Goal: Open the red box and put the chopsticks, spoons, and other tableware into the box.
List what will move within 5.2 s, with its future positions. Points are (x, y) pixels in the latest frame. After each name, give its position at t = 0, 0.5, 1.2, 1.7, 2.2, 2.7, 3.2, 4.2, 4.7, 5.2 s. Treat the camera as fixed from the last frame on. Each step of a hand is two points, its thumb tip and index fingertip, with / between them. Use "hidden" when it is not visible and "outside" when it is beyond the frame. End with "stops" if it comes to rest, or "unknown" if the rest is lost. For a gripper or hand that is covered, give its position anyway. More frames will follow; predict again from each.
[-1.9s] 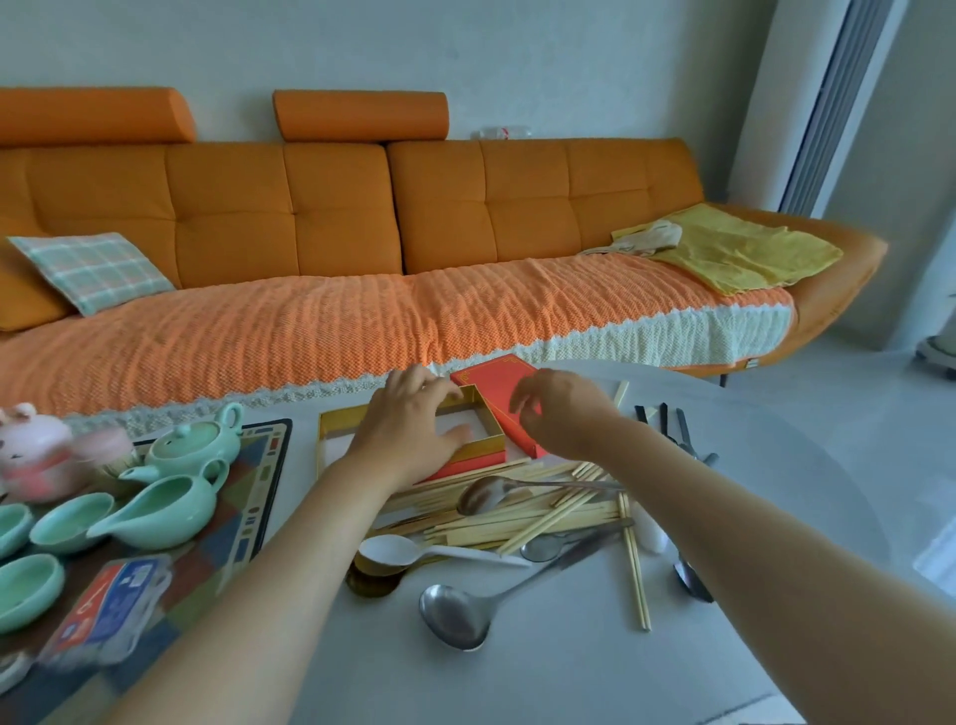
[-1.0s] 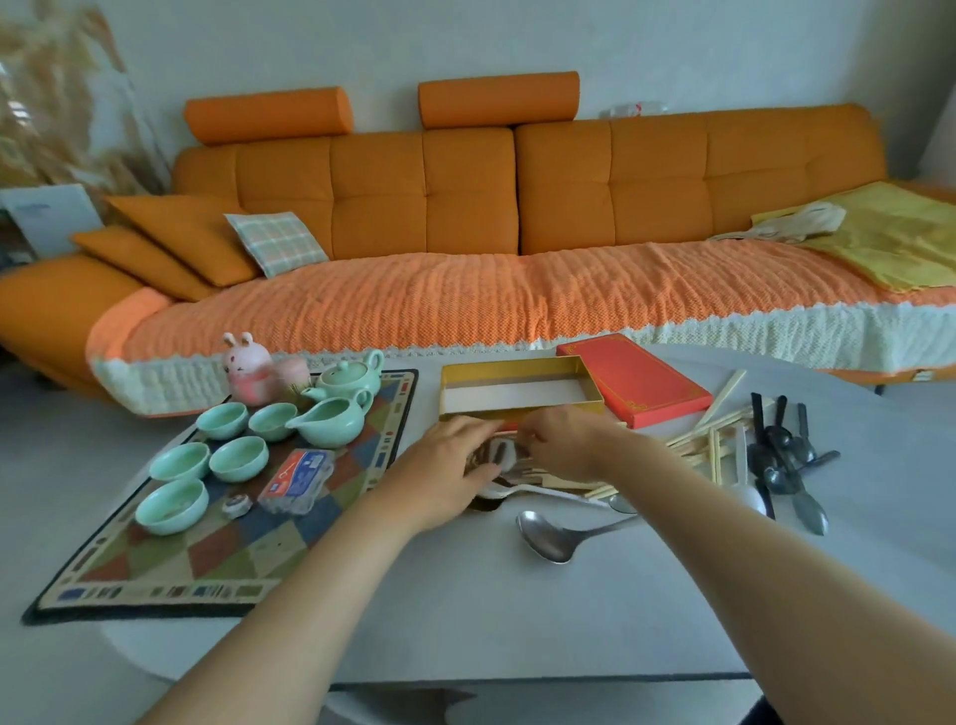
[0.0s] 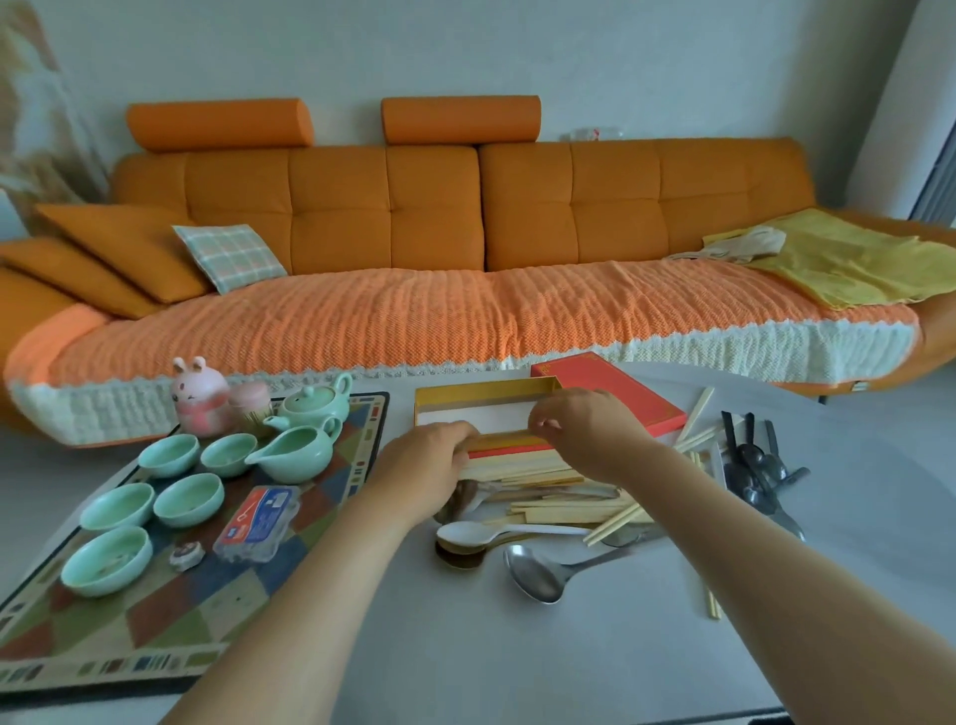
pair of wooden chopsticks: (503, 435) (489, 418) hidden hidden hidden hidden hidden hidden hidden hidden
pair of wooden chopsticks: hidden hidden hidden (519, 469) (509, 456) (496, 415) hidden hidden hidden hidden
pair of wooden chopsticks: hidden hidden hidden hidden hidden hidden hidden (507, 463) (491, 424) hidden
left hand: (465, 443)/(481, 434) (454, 430)/(460, 397) (470, 449)/(477, 423) (493, 462)/(507, 456) (483, 450)/(500, 451) (462, 422)/(471, 398) (473, 435)/(474, 414) (473, 456)/(493, 455) (449, 426)/(456, 402) (467, 447)/(472, 419)
right hand: (538, 422)/(531, 427) (544, 408)/(516, 408) (543, 438)/(515, 429) (539, 466)/(526, 455) (526, 446)/(527, 448) (547, 405)/(526, 406) (519, 429)/(511, 424) (541, 447)/(528, 450) (560, 410)/(529, 406) (545, 427)/(515, 427)

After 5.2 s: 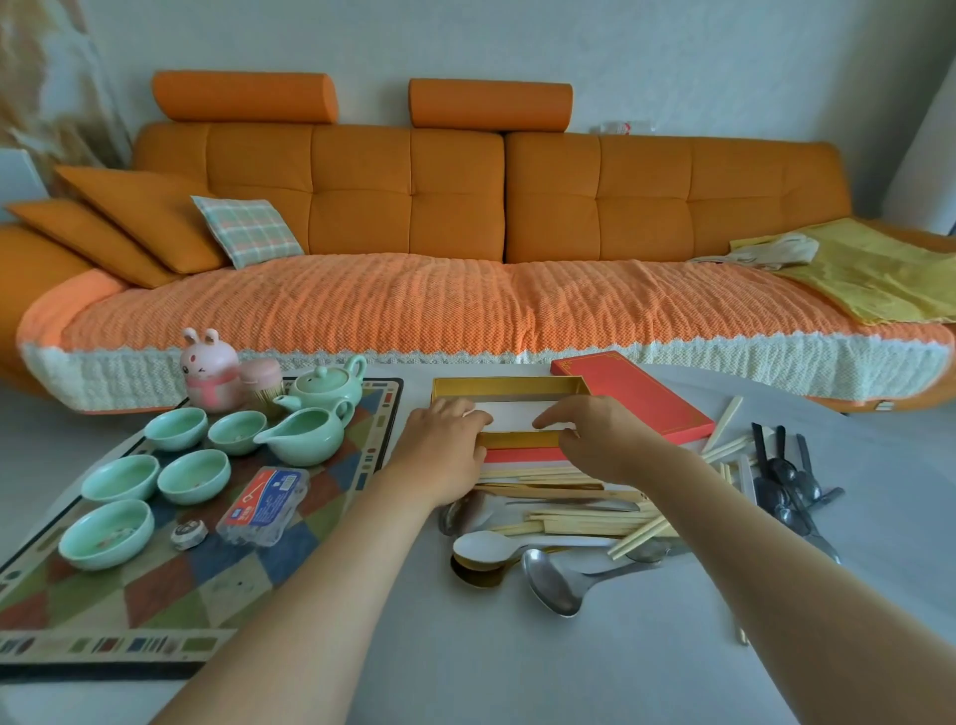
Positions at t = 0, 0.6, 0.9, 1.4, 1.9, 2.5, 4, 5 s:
pair of wooden chopsticks: hidden (542, 476) (542, 477) (515, 414) hidden hidden hidden hidden
pair of wooden chopsticks: hidden hidden hidden (564, 484) (564, 484) (564, 484) (512, 434) hidden
left hand: (484, 440)/(491, 412) (498, 456)/(516, 449) (507, 466)/(516, 465) (477, 413)/(484, 383) (497, 433)/(491, 412) (563, 458)/(564, 452) (490, 443)/(485, 421) (541, 477)/(549, 477)
right hand: (568, 426)/(535, 423) (598, 470)/(563, 457) (593, 473)/(570, 465) (574, 410)/(554, 409) (561, 416)/(533, 412) (614, 468)/(589, 470) (573, 414)/(544, 417) (597, 474)/(584, 477)

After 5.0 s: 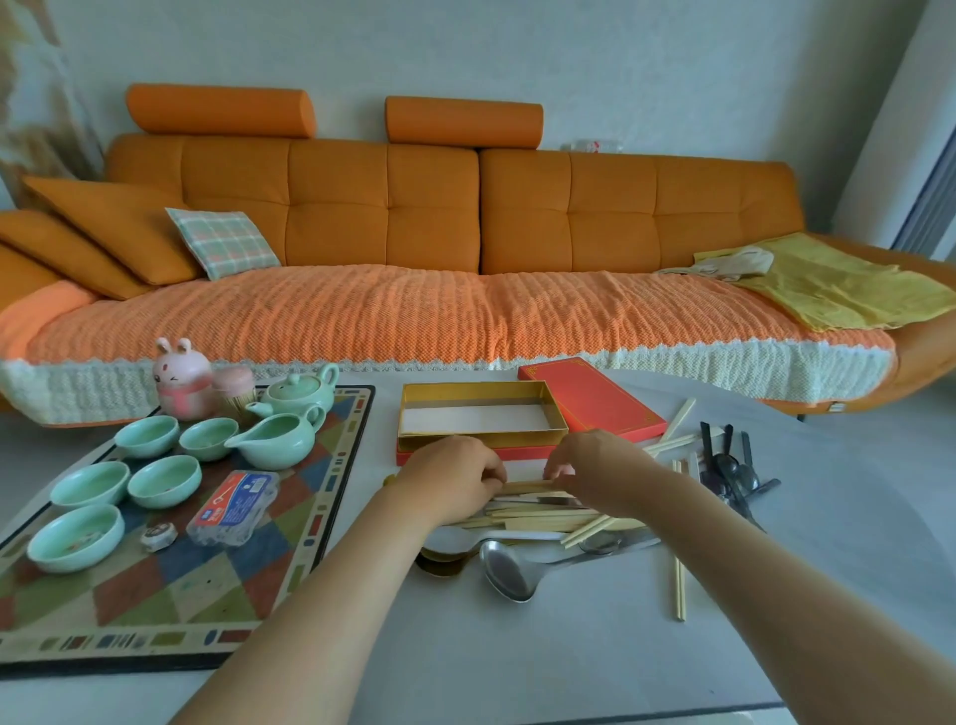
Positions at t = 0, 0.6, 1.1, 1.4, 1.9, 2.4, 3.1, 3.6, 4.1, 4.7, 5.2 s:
pair of wooden chopsticks: (523, 487) (488, 410) hidden hidden hidden hidden hidden hidden hidden hidden hidden
pair of wooden chopsticks: (597, 525) (597, 525) (597, 525) (597, 525) (597, 525) (582, 502) (486, 414) hidden hidden hidden hidden
pair of wooden chopsticks: hidden hidden hidden hidden hidden hidden (560, 526) (560, 526) (560, 526) (554, 520) (490, 425)
left hand: (502, 474)/(510, 475) (436, 415)/(455, 385) (448, 441)/(448, 419) (463, 444)/(468, 419) (527, 459)/(530, 445) (585, 508)/(577, 491) (448, 420)/(453, 395) (464, 445)/(467, 420) (501, 444)/(504, 439) (543, 516)/(538, 513) (451, 414)/(453, 416)
right hand: (555, 470)/(543, 473) (554, 407)/(525, 403) (539, 414)/(510, 417) (520, 445)/(504, 437) (577, 488)/(551, 492) (593, 494)/(589, 497) (542, 403)/(520, 401) (518, 426)/(503, 435) (538, 454)/(523, 457) (573, 525)/(573, 512) (551, 421)/(532, 425)

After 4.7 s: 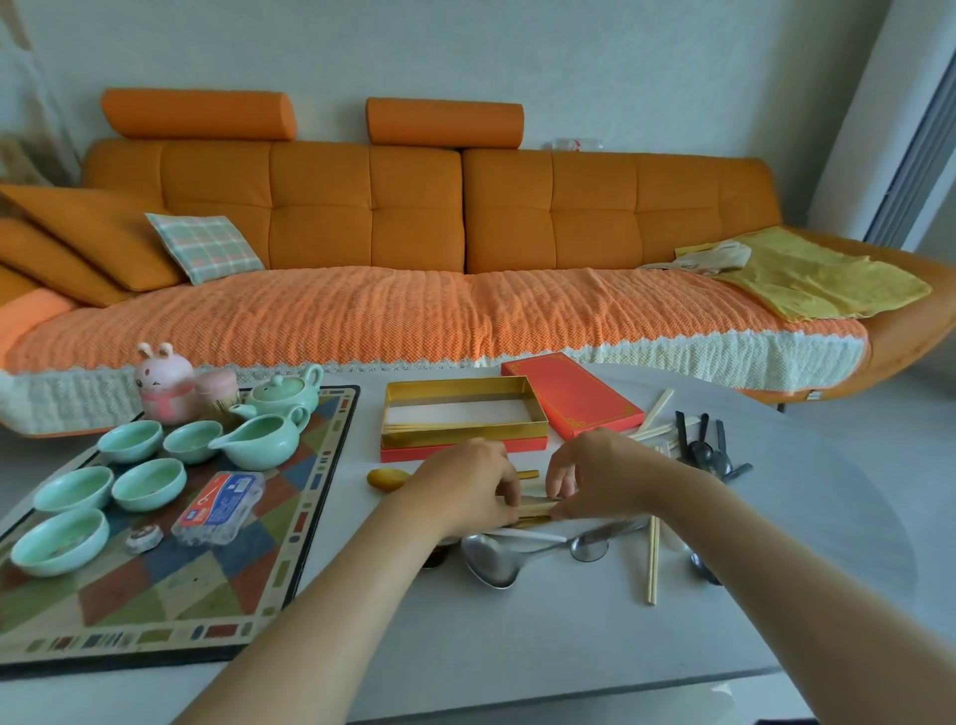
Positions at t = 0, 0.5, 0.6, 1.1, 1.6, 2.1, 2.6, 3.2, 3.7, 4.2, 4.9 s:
pair of wooden chopsticks: (535, 510) (471, 420) (461, 416) (458, 427) hidden hidden hidden hidden hidden hidden hidden
pair of wooden chopsticks: hidden (533, 511) (533, 511) (533, 511) (533, 511) (523, 509) (498, 442) (452, 416) (463, 415) stops
pair of wooden chopsticks: hidden hidden hidden hidden hidden hidden hidden hidden hidden (513, 498) (522, 475)
left hand: (522, 505)/(518, 502) (431, 409)/(434, 412) (421, 417)/(426, 404) (447, 445)/(439, 413) (475, 440)/(472, 431) (509, 511)/(503, 501) (459, 418)/(461, 432) (441, 438)/(445, 405) (451, 445)/(446, 414) (478, 442)/(483, 435) (512, 464)/(514, 461)
right hand: (551, 513)/(551, 500) (529, 414)/(511, 418) (520, 405)/(502, 407) (494, 406)/(482, 412) (506, 428)/(490, 430) (541, 515)/(535, 497) (540, 450)/(528, 450) (502, 399)/(480, 400) (485, 423)/(481, 440) (536, 440)/(516, 450) (542, 464)/(540, 468)

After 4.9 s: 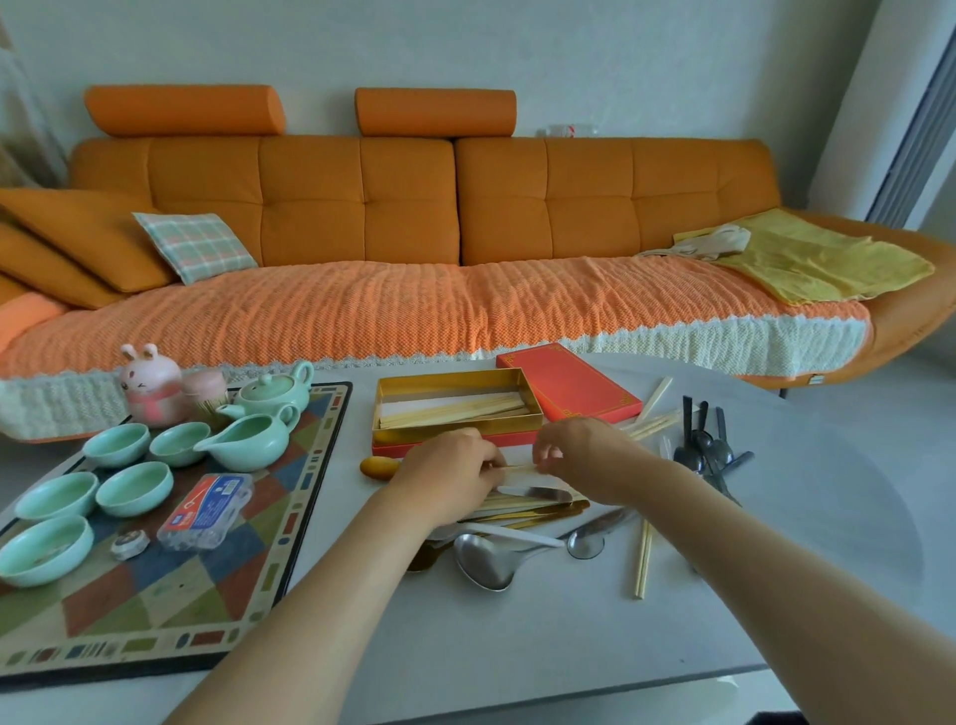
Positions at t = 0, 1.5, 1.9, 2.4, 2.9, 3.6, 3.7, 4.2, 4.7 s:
pair of wooden chopsticks: (517, 469) (460, 411) hidden hidden hidden hidden hidden hidden hidden
pair of wooden chopsticks: hidden (570, 479) (570, 479) (529, 460) (462, 416) (452, 414) (451, 415) hidden hidden
left hand: (506, 459)/(508, 456) (454, 428)/(448, 393) (512, 447)/(518, 437) (533, 458)/(529, 456) (410, 405)/(417, 407) (439, 437)/(431, 412) (442, 438)/(436, 410) (466, 433)/(471, 418) (494, 477)/(503, 473)
right hand: (537, 458)/(535, 462) (516, 423)/(483, 410) (582, 453)/(550, 454) (541, 461)/(534, 459) (521, 411)/(505, 415) (502, 398)/(478, 399) (494, 402)/(476, 402) (527, 427)/(506, 441) (547, 479)/(542, 476)

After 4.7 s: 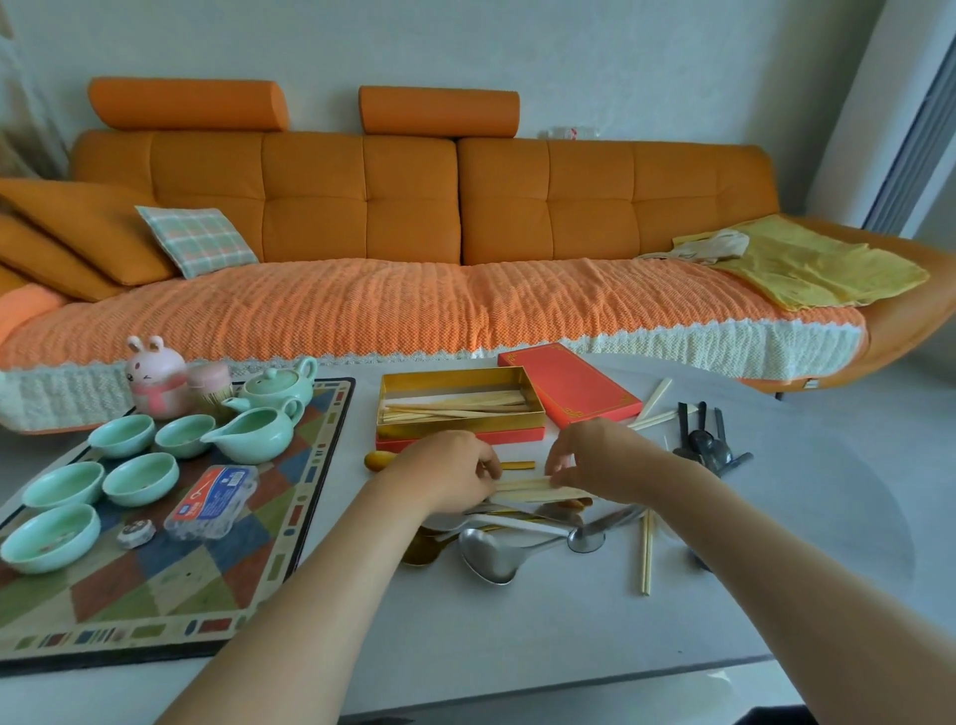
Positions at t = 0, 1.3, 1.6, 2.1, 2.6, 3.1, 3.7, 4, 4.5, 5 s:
pair of wooden chopsticks: (521, 484) (451, 408) (454, 407) hidden hidden hidden hidden hidden hidden hidden
pair of wooden chopsticks: (535, 495) (535, 495) (535, 495) (535, 495) (525, 484) (492, 406) (455, 407) (450, 407) hidden hidden
left hand: (497, 472)/(506, 469) (434, 433)/(432, 406) (449, 442)/(451, 404) (499, 454)/(502, 448) (511, 471)/(515, 462) (454, 401)/(468, 398) (448, 424)/(447, 405) (455, 423)/(452, 404) (509, 427)/(505, 404) (624, 513)/(618, 485)
right hand: (549, 475)/(544, 472) (506, 399)/(485, 400) (504, 420)/(483, 415) (523, 482)/(513, 483) (548, 479)/(543, 476) (543, 406)/(523, 405) (520, 396)/(488, 385) (493, 416)/(476, 424) (567, 414)/(531, 424) (662, 477)/(620, 479)

